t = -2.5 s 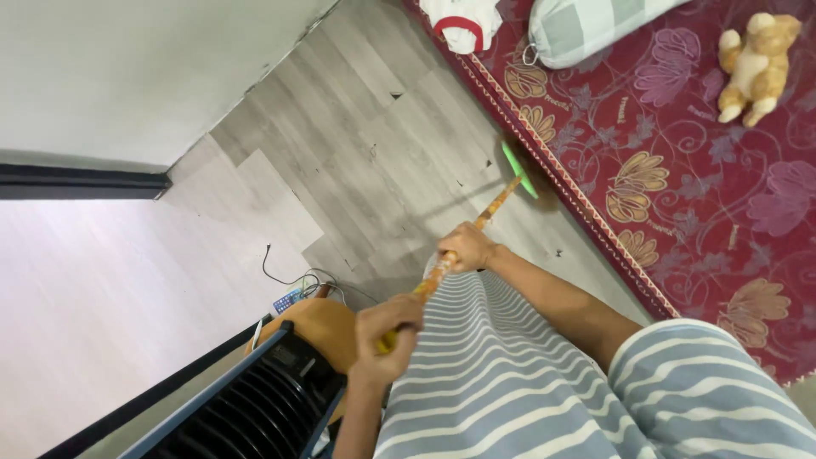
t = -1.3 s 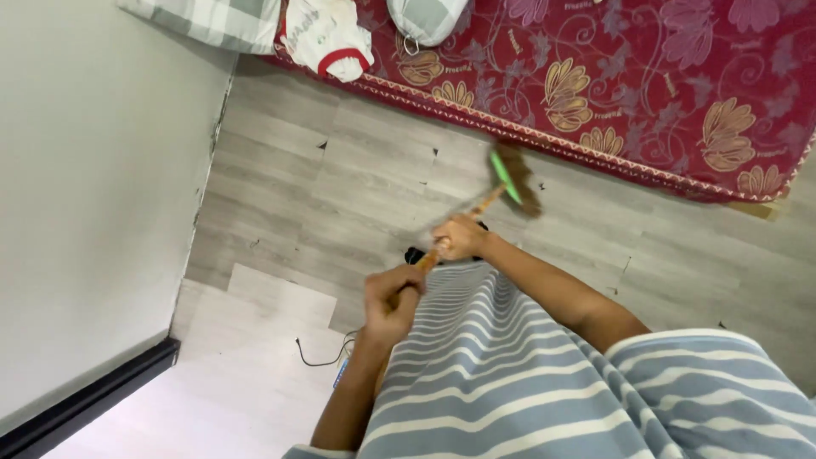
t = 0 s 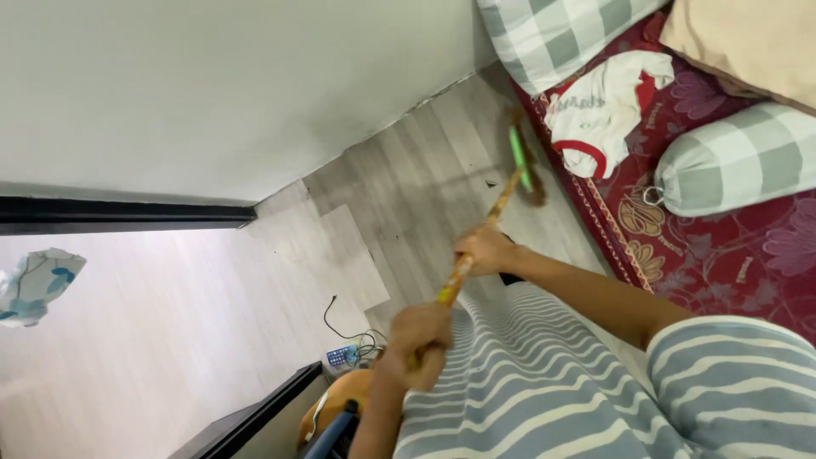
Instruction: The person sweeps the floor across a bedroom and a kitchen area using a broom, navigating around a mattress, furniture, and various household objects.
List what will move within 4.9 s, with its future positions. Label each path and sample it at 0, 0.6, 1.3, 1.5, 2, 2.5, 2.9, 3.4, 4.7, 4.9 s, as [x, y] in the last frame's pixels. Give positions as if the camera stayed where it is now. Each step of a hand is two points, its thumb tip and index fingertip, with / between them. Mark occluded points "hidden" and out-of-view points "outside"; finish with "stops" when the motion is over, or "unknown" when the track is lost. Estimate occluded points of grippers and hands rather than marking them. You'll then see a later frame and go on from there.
broom with orange handle and green head: [497, 209] [441, 153] [402, 154] [461, 104] [312, 127] [320, 148] [213, 156] [230, 166] [379, 165] [397, 179]
left hand: [438, 346]/[442, 343] [454, 307]/[460, 300] [411, 327]/[404, 303] [411, 180]/[414, 172] [284, 224]/[274, 204] [319, 194]/[316, 197] [250, 153]/[247, 148] [284, 79]/[282, 87] [397, 38]/[377, 43] [351, 78]/[334, 85]
right hand: [458, 269]/[464, 260] [432, 236]/[439, 229] [395, 234]/[408, 231] [449, 168]/[452, 162] [337, 207]/[347, 199] [353, 203]/[358, 196] [279, 192]/[276, 185] [292, 163]/[276, 167] [469, 127]/[469, 130] [447, 144]/[443, 147]

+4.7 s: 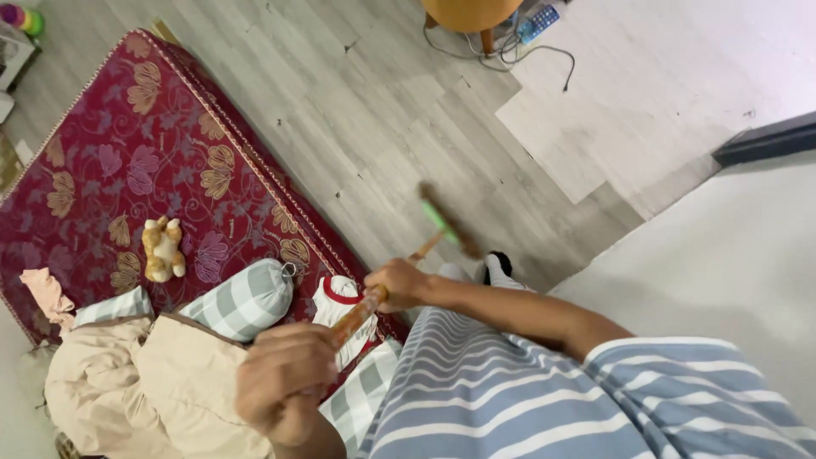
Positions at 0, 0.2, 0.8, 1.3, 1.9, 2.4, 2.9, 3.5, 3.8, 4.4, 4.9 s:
broom with orange handle and green head: [423, 250] [414, 239] [397, 158] [550, 92] outside outside outside outside outside outside outside
left hand: [317, 366]/[331, 361] [423, 332]/[438, 323] [262, 248]/[272, 230] [448, 127]/[453, 129] outside outside outside outside outside outside outside
right hand: [379, 298]/[378, 296] [401, 280]/[408, 277] [368, 212]/[368, 207] [499, 149]/[508, 144] [551, 39]/[561, 32] [596, 10]/[605, 2] outside outside outside [704, 4]/[705, 18] outside

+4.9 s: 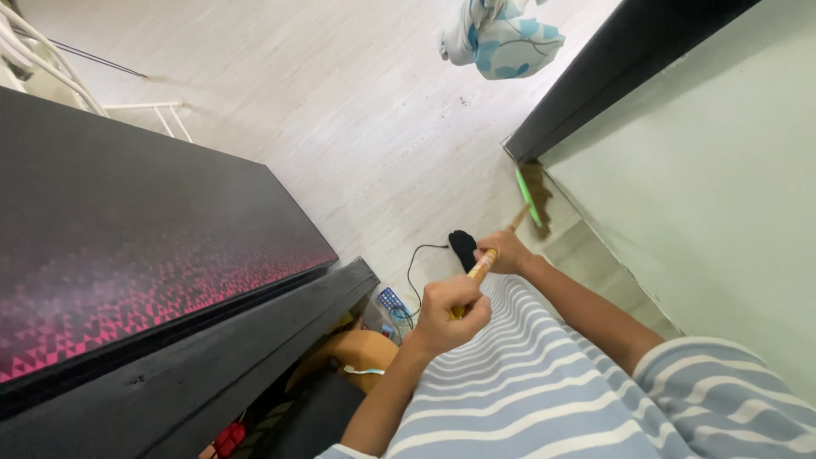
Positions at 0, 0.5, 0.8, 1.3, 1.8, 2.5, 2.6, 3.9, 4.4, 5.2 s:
broom with orange handle and green head: [514, 224] [522, 206] [519, 241] [499, 201] [417, 204] [339, 235] [322, 221] outside outside outside
left hand: [484, 301]/[476, 310] [484, 274]/[479, 283] [474, 272]/[470, 282] [435, 299]/[433, 305] [330, 372]/[339, 376] [391, 369]/[376, 378] [385, 272]/[369, 286] outside outside outside
right hand: [475, 254]/[488, 255] [473, 245]/[490, 246] [467, 266]/[484, 269] [453, 251]/[469, 250] [385, 280]/[403, 275] [359, 313]/[366, 302] [338, 279]/[352, 271] outside outside outside

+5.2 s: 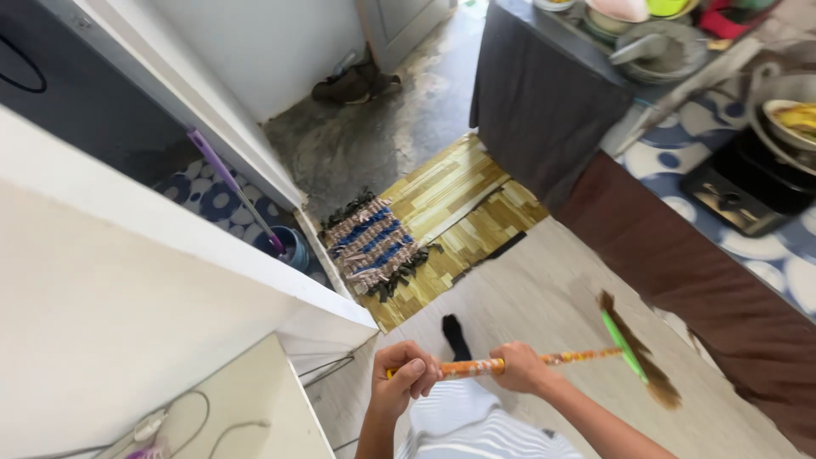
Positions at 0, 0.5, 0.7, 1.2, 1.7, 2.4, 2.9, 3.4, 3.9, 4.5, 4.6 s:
broom with orange handle and green head: [556, 358] [488, 126] [470, 41] outside outside outside outside outside outside outside outside
left hand: [419, 361]/[425, 374] [434, 75]/[438, 86] outside outside outside outside outside outside outside outside outside
right hand: [495, 370]/[498, 369] [452, 172]/[455, 171] [442, 111]/[441, 107] outside outside outside outside outside outside [424, 10]/[417, 12] outside

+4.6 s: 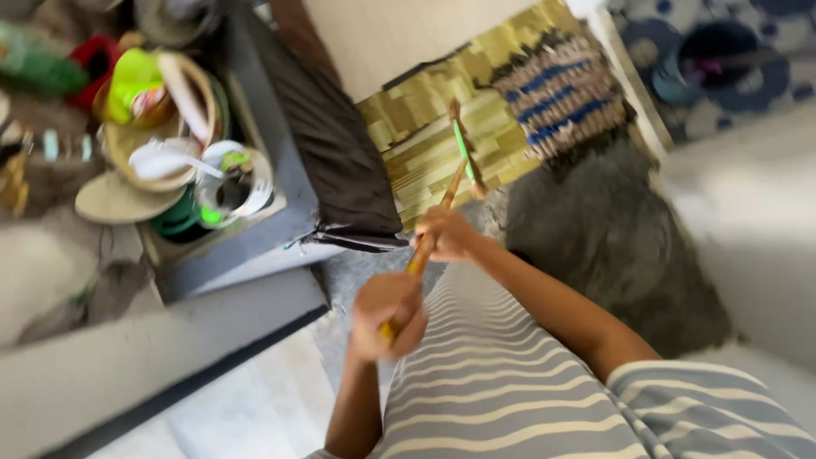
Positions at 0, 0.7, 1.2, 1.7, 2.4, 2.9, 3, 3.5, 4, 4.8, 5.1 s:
broom with orange handle and green head: [447, 199] [547, 226] [746, 318] [601, 126] [477, 32] outside outside outside outside outside outside
left hand: [422, 309]/[392, 324] [530, 367]/[524, 359] [685, 328]/[676, 325] [660, 276]/[652, 265] [457, 119]/[447, 102] [454, 66]/[448, 60] [435, 53]/[424, 42] [482, 4]/[477, 1] outside outside outside
right hand: [418, 247]/[426, 243] [490, 243]/[500, 251] [627, 317]/[638, 319] [522, 193]/[537, 196] [445, 97]/[458, 102] [421, 28]/[432, 26] [414, 20]/[430, 22] outside outside outside [429, 0]/outside

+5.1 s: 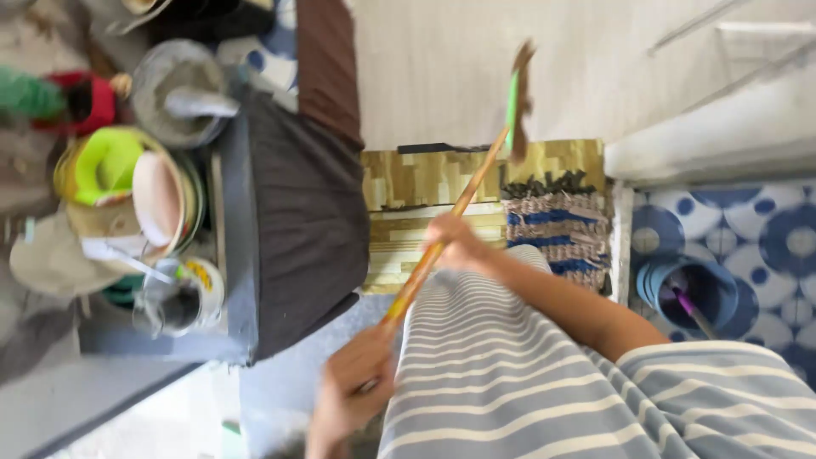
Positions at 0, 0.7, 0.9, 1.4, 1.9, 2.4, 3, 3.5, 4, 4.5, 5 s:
broom with orange handle and green head: [463, 201] [409, 235] [367, 300] [363, 210] [368, 109] [327, 76] outside outside outside outside outside
left hand: [392, 370]/[378, 373] [383, 420]/[376, 431] outside [324, 366]/[319, 365] [329, 201]/[308, 208] [257, 146]/[225, 151] outside outside outside outside outside
right hand: [423, 254]/[429, 247] [414, 289]/[415, 282] [377, 357]/[373, 351] [367, 262]/[370, 254] [382, 164]/[382, 158] [338, 154]/[340, 147] [317, 93]/[322, 88] [343, 22]/[328, 16] outside outside outside

